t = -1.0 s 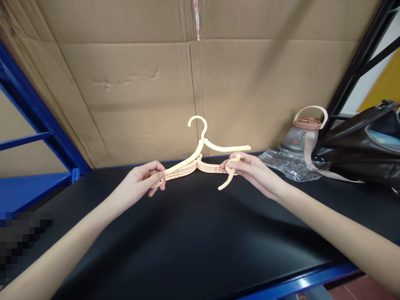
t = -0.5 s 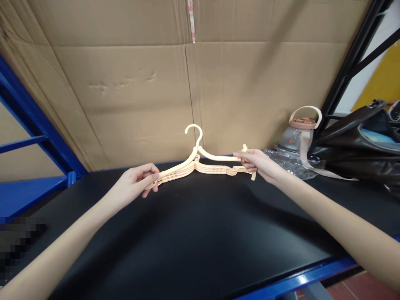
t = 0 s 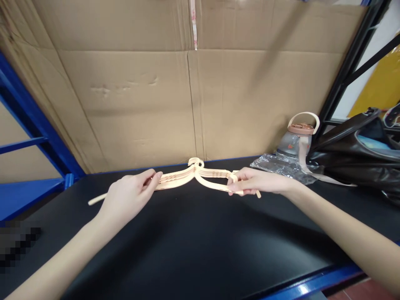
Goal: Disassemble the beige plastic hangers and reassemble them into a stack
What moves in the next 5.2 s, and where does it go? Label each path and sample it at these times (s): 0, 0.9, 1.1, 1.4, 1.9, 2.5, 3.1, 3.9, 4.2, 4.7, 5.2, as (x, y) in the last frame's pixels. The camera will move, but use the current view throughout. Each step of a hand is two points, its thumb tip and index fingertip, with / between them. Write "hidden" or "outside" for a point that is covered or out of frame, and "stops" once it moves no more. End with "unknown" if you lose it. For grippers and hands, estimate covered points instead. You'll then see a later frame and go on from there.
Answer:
beige plastic hanger body: (196, 171) (200, 166) (190, 170) (182, 184) (185, 194) (184, 194) (189, 192) (206, 143) (208, 140) (197, 147) (196, 159)
beige hanger end piece: (241, 183) (247, 183) (247, 181) (248, 177) (240, 181) (239, 190) (245, 192) (257, 166) (255, 165) (243, 159) (240, 166)
left hand: (160, 176)/(154, 187) (230, 188)/(229, 194) (225, 184)/(226, 187) (221, 181)/(220, 185) (223, 188)/(223, 189) (224, 192)/(225, 195) (229, 195)/(229, 196) (185, 172)/(185, 147) (144, 159)/(139, 138) (139, 165)/(139, 169) (140, 174)/(139, 176)
right hand: (229, 188)/(232, 195) (235, 192)/(240, 193) (242, 169)/(240, 174) (241, 176)/(240, 181) (240, 186)/(239, 188) (242, 194)/(242, 197) (242, 193)/(239, 193) (249, 169)/(249, 167) (247, 171)/(247, 166) (234, 164)/(236, 160) (233, 171)/(235, 166)

